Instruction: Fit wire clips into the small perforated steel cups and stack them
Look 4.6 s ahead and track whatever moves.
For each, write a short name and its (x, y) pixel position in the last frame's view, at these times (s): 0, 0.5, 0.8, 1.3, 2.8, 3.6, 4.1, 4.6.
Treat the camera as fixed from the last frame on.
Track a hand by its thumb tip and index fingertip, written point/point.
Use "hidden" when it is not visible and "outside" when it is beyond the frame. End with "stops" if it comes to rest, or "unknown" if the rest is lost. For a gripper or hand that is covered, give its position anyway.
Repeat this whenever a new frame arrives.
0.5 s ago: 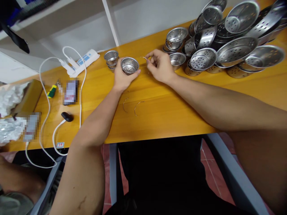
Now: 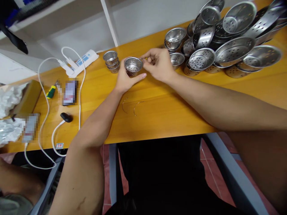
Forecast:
small perforated steel cup: (133, 66) (136, 67) (136, 68) (133, 69) (131, 66) (133, 67) (173, 56) (169, 58)
thin curved wire clip: (142, 59) (141, 60) (141, 61) (137, 67) (136, 64) hidden hidden hidden
left hand: (142, 78)/(132, 56) (144, 80)/(135, 60) (144, 79)/(137, 61) (140, 78)/(137, 64) (139, 74)/(130, 55) (143, 79)/(136, 60) (141, 75)/(134, 58) (122, 58)/(105, 47)
right hand: (134, 63)/(139, 62) (137, 66)/(140, 64) (135, 65)/(140, 63) (136, 72)/(141, 67) (134, 71)/(134, 69) (134, 78)/(127, 76) (173, 64)/(166, 53) (171, 61)/(165, 58)

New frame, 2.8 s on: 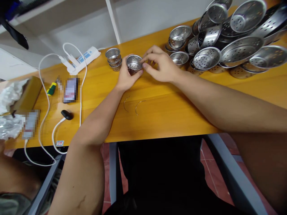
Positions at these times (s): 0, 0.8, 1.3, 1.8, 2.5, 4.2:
small perforated steel cup: (134, 63) (137, 64) (178, 54) (174, 56) (184, 53) (184, 53)
small perforated steel cup: (115, 62) (115, 62) (115, 62) (115, 62) hidden (121, 64)
small perforated steel cup: (116, 67) (116, 67) (116, 67) (116, 67) hidden (126, 74)
thin curved wire clip: (138, 103) (138, 103) (138, 103) (138, 103) (138, 103) (144, 97)
left hand: (142, 72)/(134, 52) (146, 77)/(139, 57) (144, 73)/(138, 55) (126, 55)/(109, 43) unknown
right hand: (138, 69)/(137, 66) (137, 76)/(130, 74) (177, 63)/(170, 51) (176, 59)/(169, 57) (142, 104)/(132, 99) (148, 97)/(147, 96)

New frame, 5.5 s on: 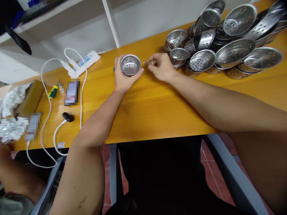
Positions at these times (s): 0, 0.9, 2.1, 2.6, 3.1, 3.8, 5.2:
small perforated steel cup: (130, 66) (133, 68) (137, 69) (138, 69) (138, 69) (136, 69) (132, 66)
thin curved wire clip: (145, 63) (141, 59) (143, 62) (143, 62) (141, 62) (138, 66) (138, 65)
left hand: (145, 68)/(128, 57) (142, 75)/(132, 61) (146, 81)/(138, 62) (146, 81)/(138, 62) (144, 79)/(139, 63) (144, 77)/(139, 65) (140, 74)/(131, 55)
right hand: (141, 64)/(143, 66) (136, 62)/(143, 62) (135, 67)/(142, 66) (134, 66)/(142, 65) (133, 65)/(142, 65) (134, 73)/(143, 65) (134, 70)/(139, 69)

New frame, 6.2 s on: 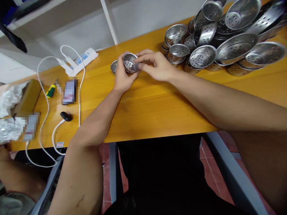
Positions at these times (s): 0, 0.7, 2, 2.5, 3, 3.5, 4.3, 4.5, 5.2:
small perforated steel cup: (130, 63) (132, 63) (147, 61) (153, 57) (156, 51) (155, 44) stops
small perforated steel cup: (114, 67) (114, 67) (114, 67) (117, 65) (116, 63) (118, 64) (125, 66) (126, 67) (122, 65)
thin curved wire clip: (126, 99) (126, 99) (126, 99) (126, 99) (126, 99) (126, 99) (139, 102) (139, 102) (141, 73)
left hand: (139, 71)/(128, 53) (139, 73)/(129, 53) (140, 72)/(135, 58) (126, 65)/(112, 59) (126, 64)/(114, 60) (131, 65)/(118, 60) (137, 74)/(127, 62) (137, 74)/(127, 62) (135, 71)/(121, 59)
right hand: (133, 68)/(133, 66) (130, 72)/(132, 71) (140, 68)/(146, 70) (135, 75)/(133, 71) (138, 72)/(139, 58) (130, 94)/(123, 90) (145, 102)/(145, 102) (143, 102)/(143, 102) (132, 72)/(136, 71)

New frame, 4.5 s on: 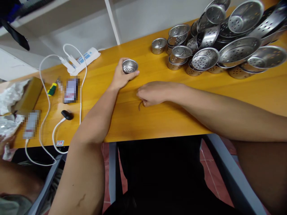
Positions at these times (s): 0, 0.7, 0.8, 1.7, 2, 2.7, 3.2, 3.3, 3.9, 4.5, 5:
small perforated steel cup: (130, 66) (126, 64) (126, 64) (124, 63) (124, 63) (125, 62) (128, 63) (129, 64) (136, 66) (132, 66) (135, 67)
thin curved wire clip: (141, 102) (144, 73) (142, 62) (144, 56) (143, 57) (143, 53) (141, 54) (140, 55) (143, 59) (137, 64) (138, 64)
left hand: (140, 74)/(129, 62) (137, 71)/(124, 59) (137, 70)/(123, 58) unknown
right hand: (145, 102)/(145, 102) (135, 72)/(139, 71) (135, 66)/(141, 66) (140, 58)/(143, 58) (140, 58)/(144, 61) (140, 56)/(144, 57) (138, 58)/(143, 58) (137, 59)/(142, 58) (136, 62)/(144, 62) (138, 66)/(138, 63) (133, 65)/(142, 63)

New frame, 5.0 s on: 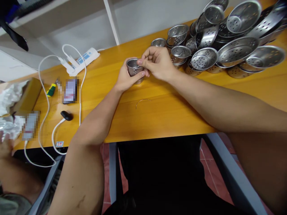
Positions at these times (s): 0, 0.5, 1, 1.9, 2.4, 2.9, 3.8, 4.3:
small perforated steel cup: (135, 67) (134, 66) (132, 64) (132, 64) (150, 50) (153, 60) (156, 60) (156, 60)
small perforated steel cup: (139, 80) (139, 80) (139, 80) (139, 80) (139, 80) (133, 69) stops
thin curved wire clip: (140, 100) (140, 100) (140, 100) (140, 100) (140, 100) (140, 100) (141, 102) (139, 95)
left hand: (143, 75)/(137, 60) (142, 75)/(136, 60) (139, 73)/(132, 57) (141, 74)/(132, 57) (143, 83)/(134, 61) (139, 78)/(128, 62) (140, 77)/(129, 63) (140, 76)/(130, 63)
right hand: (132, 65)/(142, 63) (131, 65)/(142, 63) (137, 61)/(134, 56) (135, 76)/(129, 66) (149, 59)/(145, 59) (149, 63)/(149, 63) (147, 102)/(147, 102) (145, 95)/(143, 96)

